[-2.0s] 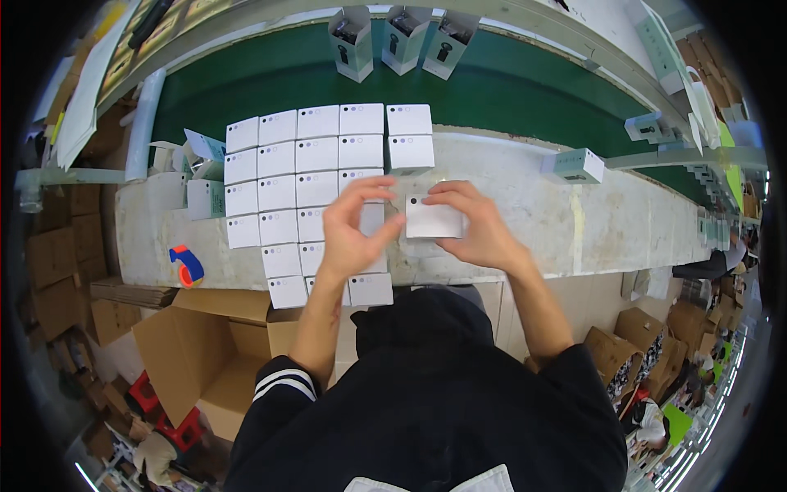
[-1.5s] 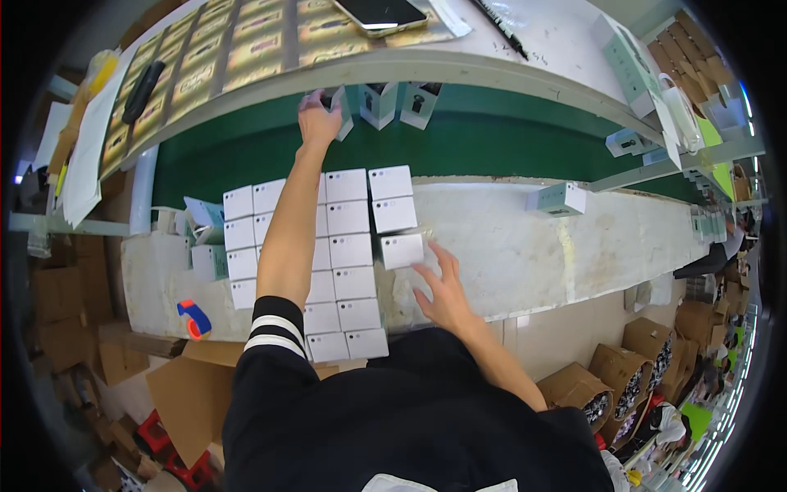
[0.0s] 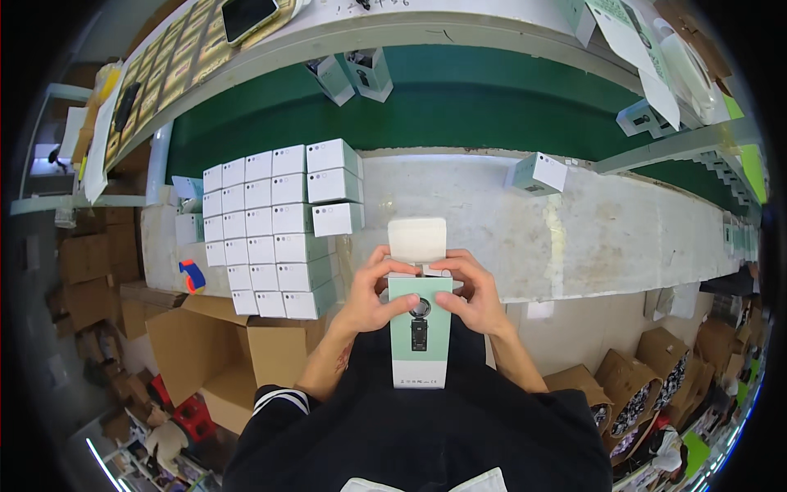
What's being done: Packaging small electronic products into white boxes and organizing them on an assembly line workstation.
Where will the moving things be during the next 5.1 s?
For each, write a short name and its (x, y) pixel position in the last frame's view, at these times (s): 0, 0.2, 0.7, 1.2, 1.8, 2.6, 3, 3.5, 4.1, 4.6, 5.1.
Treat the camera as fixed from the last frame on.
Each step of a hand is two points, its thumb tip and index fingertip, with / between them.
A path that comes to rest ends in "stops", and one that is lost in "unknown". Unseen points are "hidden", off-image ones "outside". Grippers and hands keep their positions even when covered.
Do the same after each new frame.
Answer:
white and mint product box: (419, 326) (435, 328) (436, 331) (395, 328) (379, 334) (377, 327) (379, 328) (382, 332) (378, 326) (378, 332) (355, 295)
left hand: (417, 299)/(417, 265) (426, 302)/(422, 279) (434, 306)/(424, 261) (418, 303)/(412, 264) (399, 291)/(401, 283) (391, 271)/(390, 266) (392, 268)/(393, 264) (394, 293)/(396, 277) (388, 285)/(386, 268) (389, 296)/(393, 281) (372, 318)/(368, 261)
right hand: (435, 297)/(434, 268) (447, 282)/(441, 269) (437, 275)/(448, 258) (422, 273)/(431, 267) (424, 296)/(422, 287) (416, 271)/(414, 270) (419, 268)/(415, 268) (426, 298)/(417, 281) (417, 286)/(421, 273) (418, 300)/(416, 286) (402, 313)/(389, 242)

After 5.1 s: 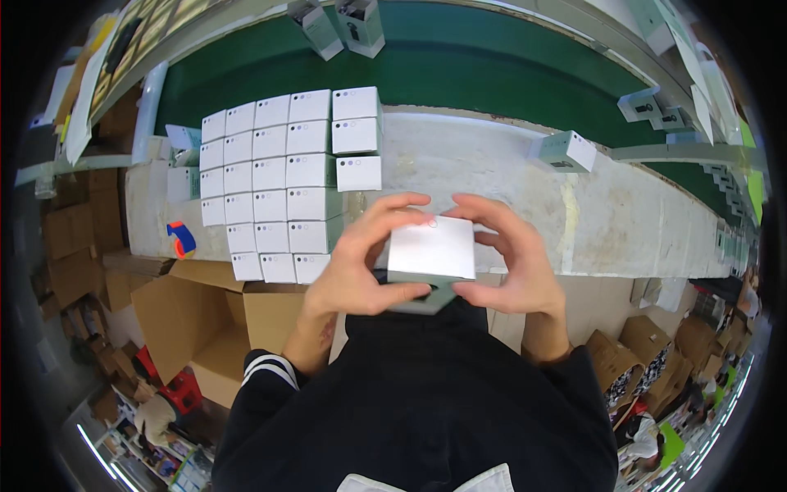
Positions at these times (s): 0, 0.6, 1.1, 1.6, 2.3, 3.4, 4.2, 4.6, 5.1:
white and mint product box: (430, 258) (366, 203) stops
white and mint product box: (360, 27) (360, 27) (360, 27) (413, 47) (490, 90) (477, 249) (456, 226) (460, 228) (460, 219)
white and mint product box: (318, 31) (318, 31) (318, 31) (375, 31) (457, 44) (484, 146) stops
left hand: (421, 285)/(427, 219) (360, 226)/(365, 199) (304, 43)/(288, 32) (331, 18)/(327, 8) (459, 82)/(456, 81) (446, 273)/(444, 186) (436, 227)/(442, 205) (430, 228)/(447, 211) (440, 235)/(448, 212)
right hand: (459, 280)/(452, 200) (389, 226)/(384, 199) (465, 228)/(466, 217) (462, 238)/(465, 231) (468, 166)/(509, 144) (451, 279)/(505, 197) (471, 240)/(465, 209) (474, 228)/(467, 217) (458, 239)/(462, 220)

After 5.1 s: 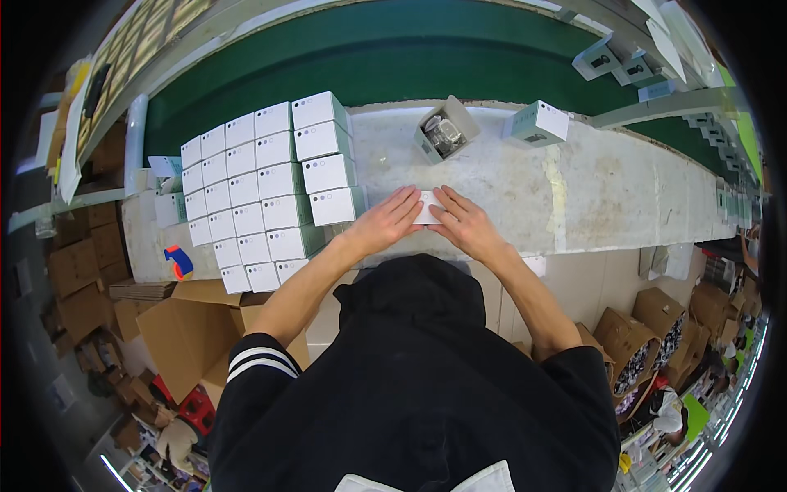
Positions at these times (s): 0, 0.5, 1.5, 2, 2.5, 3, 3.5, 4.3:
white and mint product box: (425, 208) (426, 209) (424, 209) (414, 212) (372, 244) (364, 268) (341, 237) (331, 238)
left hand: (416, 228)/(419, 204) (415, 232)/(417, 217) (415, 234)/(414, 222) (407, 233)/(410, 224) (360, 267)/(369, 247) (352, 283)/(367, 260) (339, 257)/(346, 234) (329, 244)/(323, 210)
right hand: (434, 229)/(435, 209) (435, 233)/(432, 222) (438, 233)/(434, 222) (428, 233)/(422, 214) (414, 203)/(423, 196) (357, 234)/(359, 186) (368, 182)/(369, 173) (356, 162)/(364, 152)

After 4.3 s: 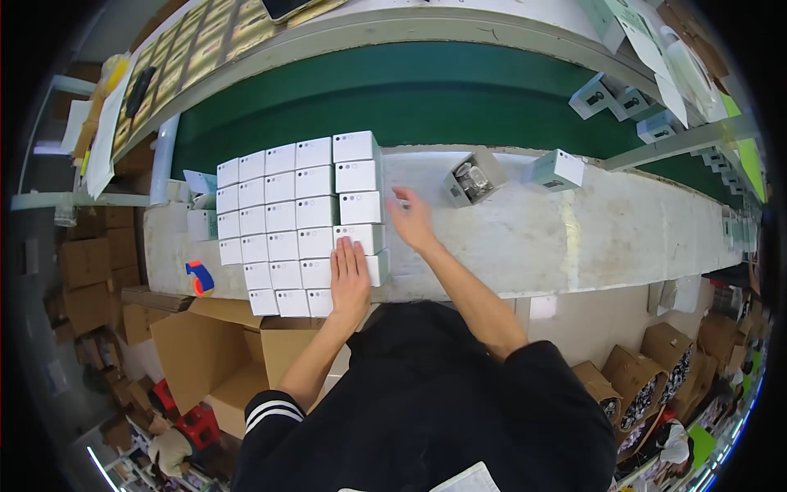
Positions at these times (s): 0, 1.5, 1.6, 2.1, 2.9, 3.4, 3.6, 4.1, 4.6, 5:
white and mint product box: (473, 178) (465, 220) (465, 220) (466, 219) (469, 221) (472, 224) (470, 233) (376, 314) (367, 298) (367, 298)
white and mint product box: (558, 171) (558, 171) (558, 171) (558, 171) (558, 171) (558, 171) (558, 171) (558, 171) (558, 171) (539, 167)
left hand: (361, 275)/(358, 242) (451, 240)/(452, 217) (451, 240)/(452, 217) (449, 242)/(450, 231) (448, 243)/(450, 234) (450, 244)/(450, 235) (450, 245)/(451, 239) (358, 324)/(362, 319) (357, 286)/(374, 274) (371, 319)/(380, 315)
right hand: (393, 200)/(400, 190) (471, 239)/(464, 218) (471, 239)/(464, 219) (471, 240)/(466, 225) (471, 242)/(466, 229) (469, 243)/(464, 229) (467, 244)/(464, 227) (406, 326)/(397, 311) (549, 203)/(582, 185) (540, 183)/(546, 151)

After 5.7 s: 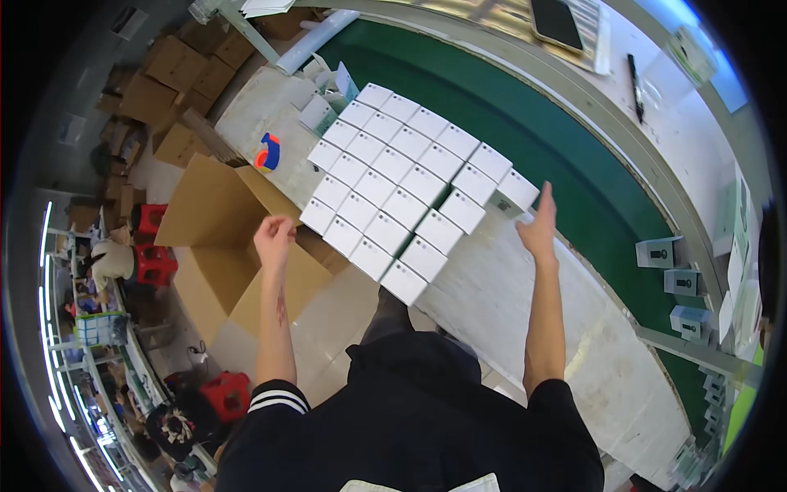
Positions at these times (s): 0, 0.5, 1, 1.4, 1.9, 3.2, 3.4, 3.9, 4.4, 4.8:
white and mint product box: (317, 116) (328, 115) (237, 108) (498, 236) (523, 300) (513, 294) (512, 295) (513, 293) (511, 295) (503, 250)
left hand: (286, 220)/(287, 219) (331, 117)/(325, 115) (255, 112)/(250, 101) (425, 271)/(427, 187) (493, 302)/(511, 262) (490, 303)/(506, 288) (489, 303)/(502, 292) (489, 299)/(502, 295) (485, 301)/(501, 298) (434, 230)/(440, 226)
right hand: (521, 217)/(548, 182) (479, 228)/(504, 213) (310, 195)/(328, 148) (456, 269)/(515, 233) (508, 314)/(547, 283) (500, 311)/(511, 291) (500, 312)/(509, 296) (503, 308)/(508, 295) (500, 318)/(505, 297) (499, 274)/(508, 251)

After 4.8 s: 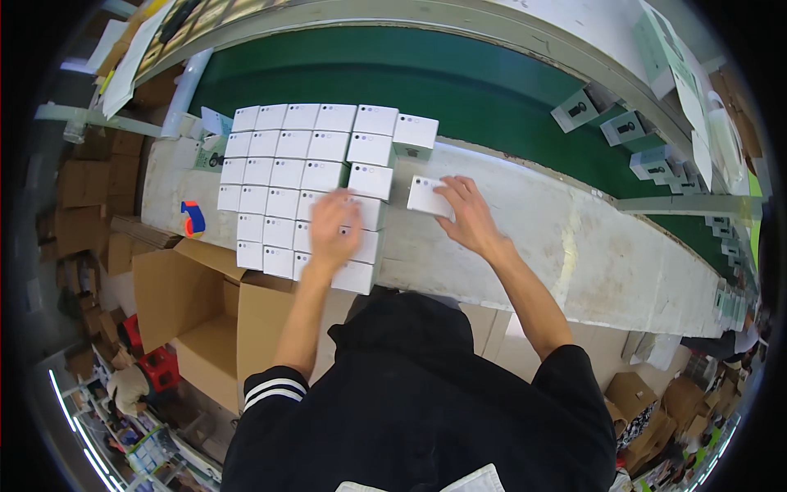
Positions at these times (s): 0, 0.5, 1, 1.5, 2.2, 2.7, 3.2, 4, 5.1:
white and mint product box: (429, 197) (416, 162) stops
white and mint product box: (215, 128) (218, 134) (199, 139) (294, 170) (470, 250) (469, 250) (468, 253) (473, 253) (421, 213)
left hand: (354, 212)/(356, 205) (201, 150)/(192, 137) (183, 140)/(183, 129) (307, 196)/(304, 197) (450, 242)/(450, 232) (449, 242)/(462, 229) (450, 264)/(464, 243) (450, 261)/(460, 253) (302, 176)/(302, 167)
right hand: (442, 220)/(437, 194) (433, 198)/(429, 171) (443, 213)/(444, 200) (340, 237)/(359, 185) (480, 270)/(481, 235) (482, 255)/(483, 240) (464, 274)/(470, 252) (466, 271)/(470, 256) (430, 236)/(429, 212)

